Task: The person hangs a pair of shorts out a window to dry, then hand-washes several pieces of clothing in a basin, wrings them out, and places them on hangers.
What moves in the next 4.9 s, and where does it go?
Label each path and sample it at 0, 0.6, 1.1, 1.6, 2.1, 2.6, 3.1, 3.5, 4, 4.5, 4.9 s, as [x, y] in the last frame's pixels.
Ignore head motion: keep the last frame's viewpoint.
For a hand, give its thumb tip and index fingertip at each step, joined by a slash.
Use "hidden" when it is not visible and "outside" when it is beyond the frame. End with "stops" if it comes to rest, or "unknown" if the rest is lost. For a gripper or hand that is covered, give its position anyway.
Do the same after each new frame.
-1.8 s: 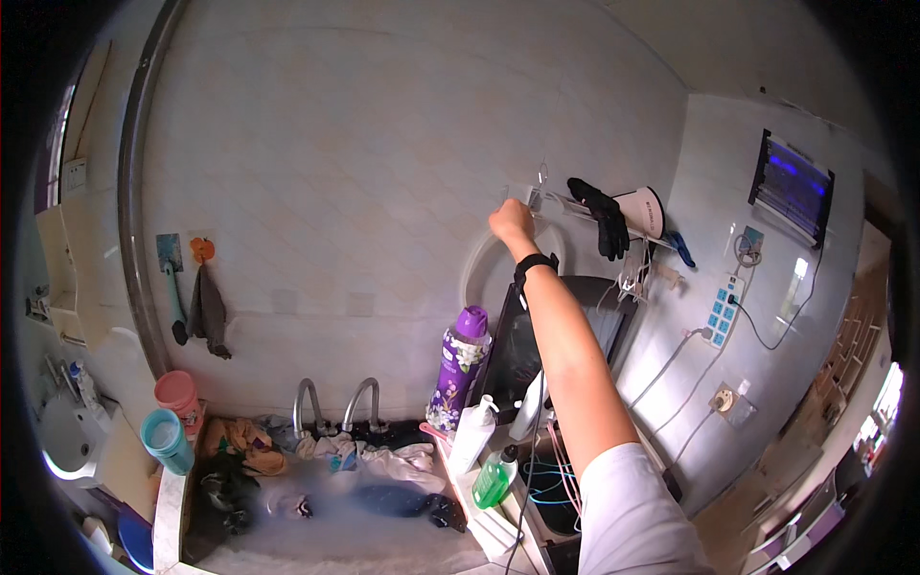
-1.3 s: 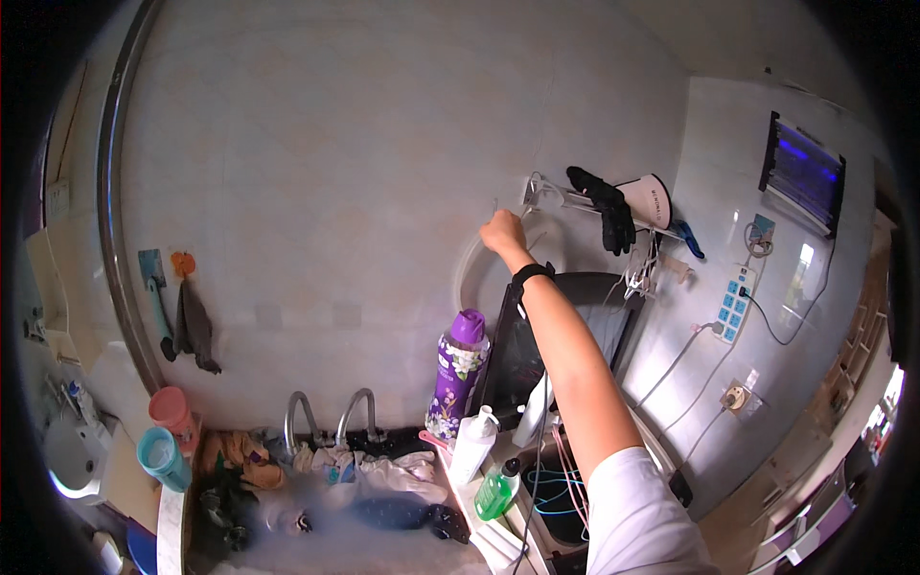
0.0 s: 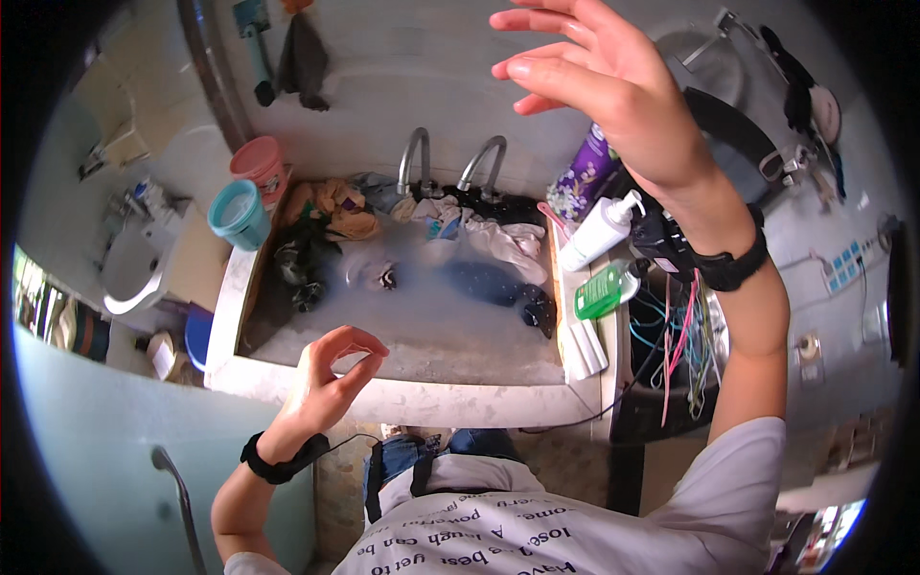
brown camouflage shorts: [374, 275] [374, 275] [386, 289] [393, 253] [416, 201] [430, 164] [401, 171] [436, 251] [449, 267] [462, 267] [455, 239]
left hand: [376, 360]/[380, 355] [402, 273]/[399, 258] [404, 283]/[392, 273] [382, 252]/[389, 245] [403, 195]/[414, 188] [432, 95]/[441, 87] [334, 71]/[348, 68] [351, 201]/[355, 207] [458, 310]/[459, 287] [428, 242]/[438, 243] [465, 177]/[471, 190]
right hand: [530, 62]/[517, 5] [526, 167]/[522, 139] [488, 247]/[486, 246] [460, 256]/[456, 255] [417, 259]/[418, 216] [418, 256]/[427, 229] [482, 240]/[473, 251] [507, 238]/[496, 244] [490, 235]/[476, 231] [532, 243]/[519, 249] [485, 286]/[497, 248]

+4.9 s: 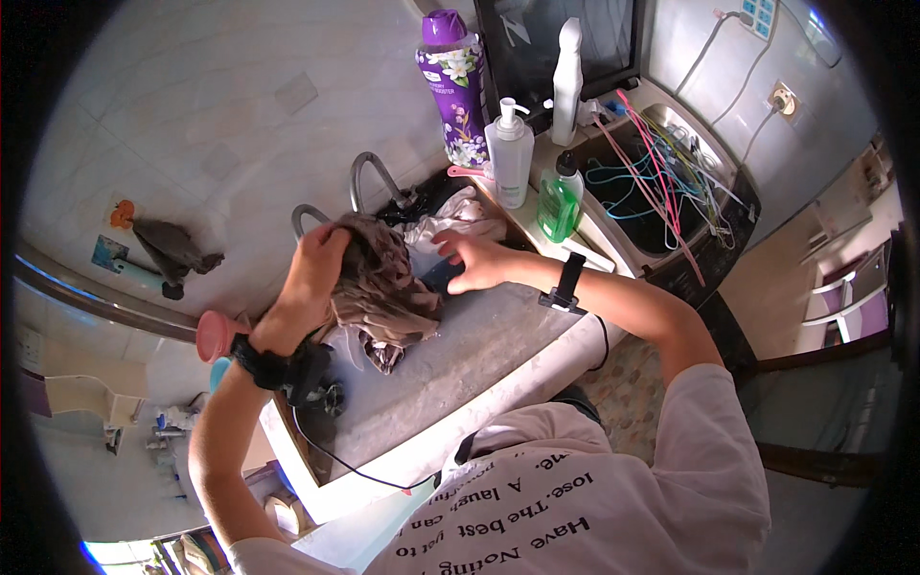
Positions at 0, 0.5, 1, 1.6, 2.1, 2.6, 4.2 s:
brown camouflage shorts: [381, 287] [332, 252] [361, 275] [335, 292] [398, 316] [403, 302] [407, 273]
left hand: [344, 231]/[361, 234] [287, 165]/[302, 193] [316, 240]/[308, 235] [263, 280]/[265, 275] [373, 337]/[342, 321] [417, 324]/[383, 302] [376, 295]/[451, 297]
right hand: [450, 289]/[436, 247] [402, 306]/[402, 260] [428, 292]/[401, 224] [415, 289]/[408, 288] [434, 295]/[425, 273] [444, 296]/[433, 274] [415, 250]/[395, 243]

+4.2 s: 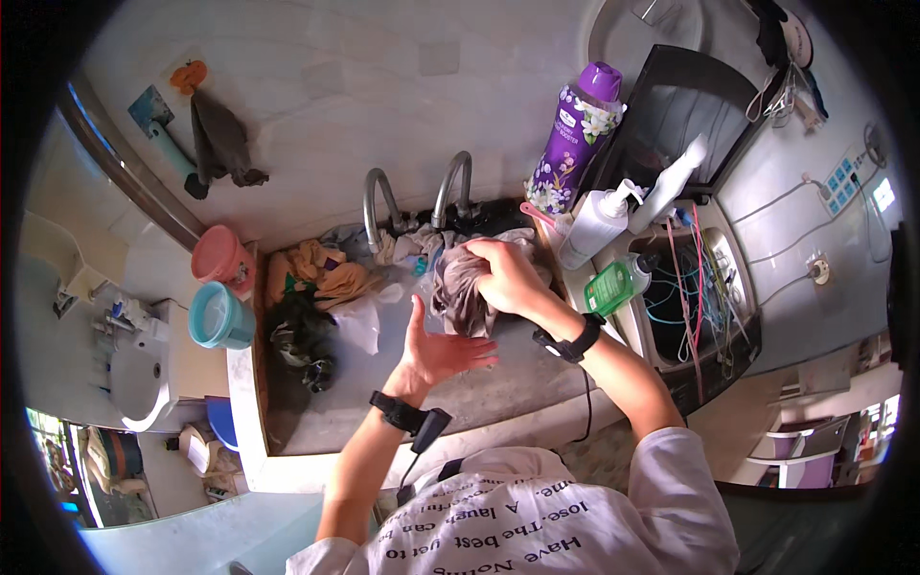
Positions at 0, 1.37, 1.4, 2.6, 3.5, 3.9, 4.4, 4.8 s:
brown camouflage shorts: [464, 290] [480, 324] [479, 326] [488, 313] [486, 324] [493, 308] [496, 316] [493, 318]
left hand: [416, 295]/[484, 327] [461, 306]/[498, 305] [461, 307]/[497, 306] [448, 307]/[492, 309] [497, 327]/[504, 329] [481, 309]/[515, 312] [493, 323]/[516, 334] [518, 345]/[515, 339]
right hand: [483, 273]/[466, 257] [495, 282]/[483, 285] [494, 284]/[482, 287] [496, 280]/[477, 287] [487, 307]/[481, 299] [525, 289]/[486, 282] [499, 290]/[487, 285] [483, 310]/[482, 304]

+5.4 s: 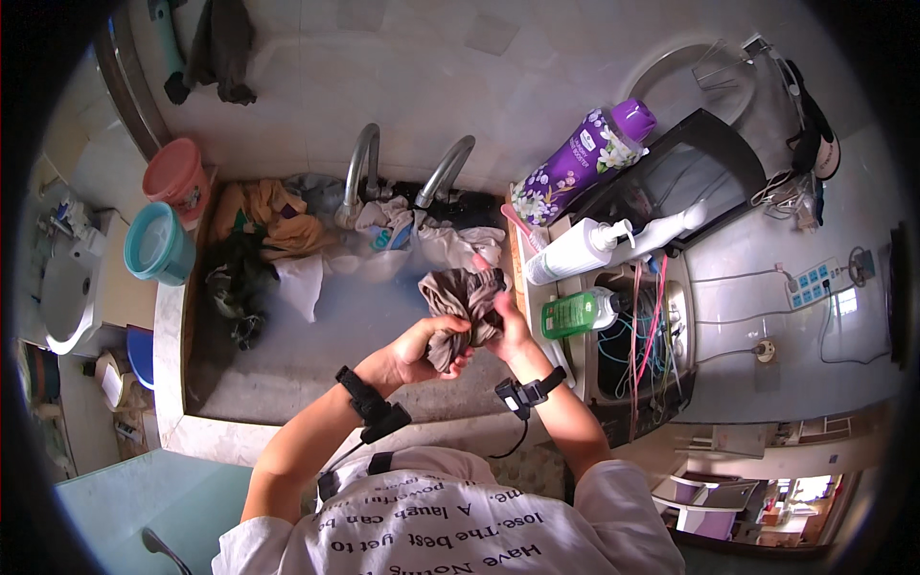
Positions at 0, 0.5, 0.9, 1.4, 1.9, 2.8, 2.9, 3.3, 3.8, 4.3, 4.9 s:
brown camouflage shorts: [461, 306] [481, 333] [474, 324] [456, 330] [442, 327] [437, 365] [429, 381] [403, 384] [465, 390] [436, 413] [457, 420]
left hand: [466, 327]/[473, 341] [462, 319]/[495, 350] [488, 363]/[486, 363] [467, 368]/[457, 353] [458, 369]/[431, 327] [433, 412]/[434, 362] [426, 425]/[431, 378] [417, 426]/[410, 383] [476, 435]/[451, 401] [450, 459]/[418, 426] [468, 462]/[438, 430]
right hand: [501, 296]/[476, 266] [512, 319]/[480, 295] [474, 305]/[470, 292] [448, 318]/[453, 313] [437, 318]/[453, 304] [555, 438]/[553, 426] [577, 440]/[573, 429] [689, 395]/[687, 384] [672, 381]/[670, 377] [646, 381]/[654, 387] [665, 377]/[663, 379]

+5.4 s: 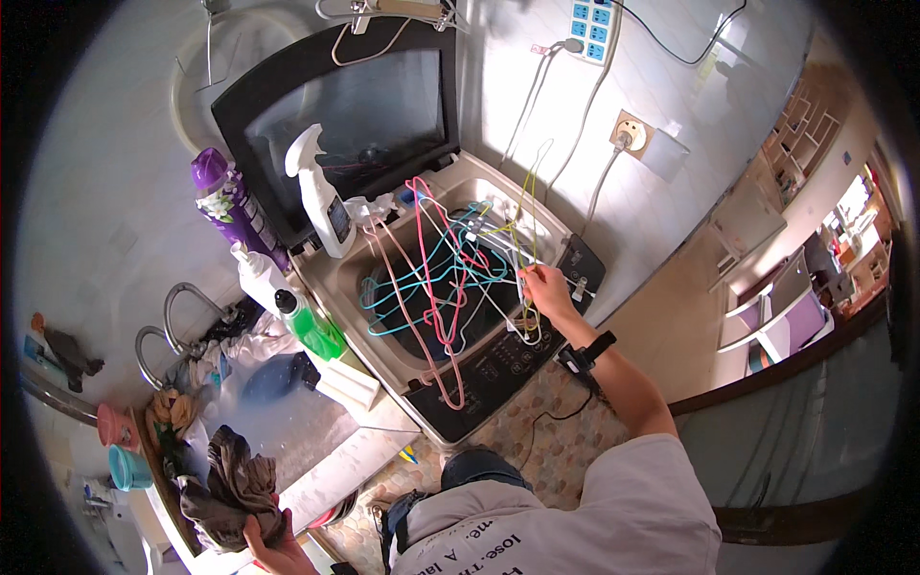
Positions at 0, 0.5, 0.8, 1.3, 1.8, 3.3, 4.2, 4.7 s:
brown camouflage shorts: [230, 489] [237, 492] [240, 497] [244, 492] [246, 489] outside outside outside
yellow-green wire hanger: [523, 230] [521, 232] [518, 236] [500, 236] [506, 234] hidden hidden hidden
left hand: [243, 516]/[239, 499] [252, 517]/[248, 500] [255, 521]/[251, 504] [259, 517]/[259, 498] [262, 513]/[263, 496] outside/[356, 546] [311, 546]/[396, 556] [447, 546]/[492, 522]
right hand: [523, 269]/[522, 279] [530, 265]/[526, 273] [528, 275]/[533, 284] [526, 267]/[536, 277] [538, 271]/[550, 282] outside [801, 464]/[808, 423] unknown

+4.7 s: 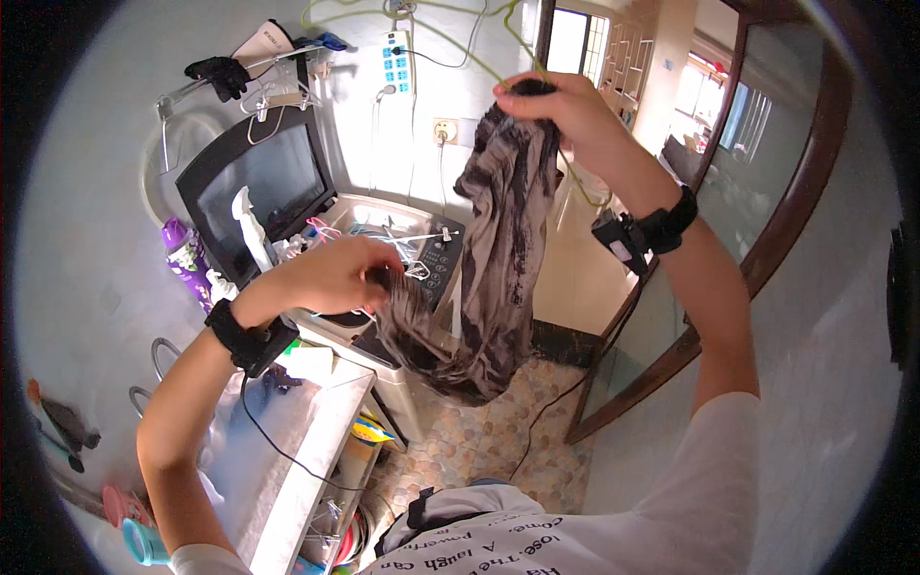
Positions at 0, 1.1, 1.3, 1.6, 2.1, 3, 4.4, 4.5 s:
brown camouflage shorts: [496, 266] [514, 275] [547, 330] [549, 328] [491, 310] [517, 328] [446, 373] [443, 367]
yellow-green wire hanger: [496, 50] [582, 276] [610, 238] [583, 211] [534, 147] [582, 194] [531, 264] [532, 261]
left hand: [380, 300]/[398, 277] [509, 138]/[504, 144] [493, 255]/[488, 251] [528, 319]/[513, 319] [485, 308]/[480, 289] [492, 259]/[488, 253] [452, 281]/[444, 279] [452, 277]/[441, 277]
right hand: [504, 104]/[499, 95] [570, 324]/[569, 319] [604, 276]/[602, 278] [563, 240]/[562, 240] [539, 202]/[534, 190] [590, 252]/[586, 246] [566, 280]/[573, 277] [568, 274]/[574, 267]

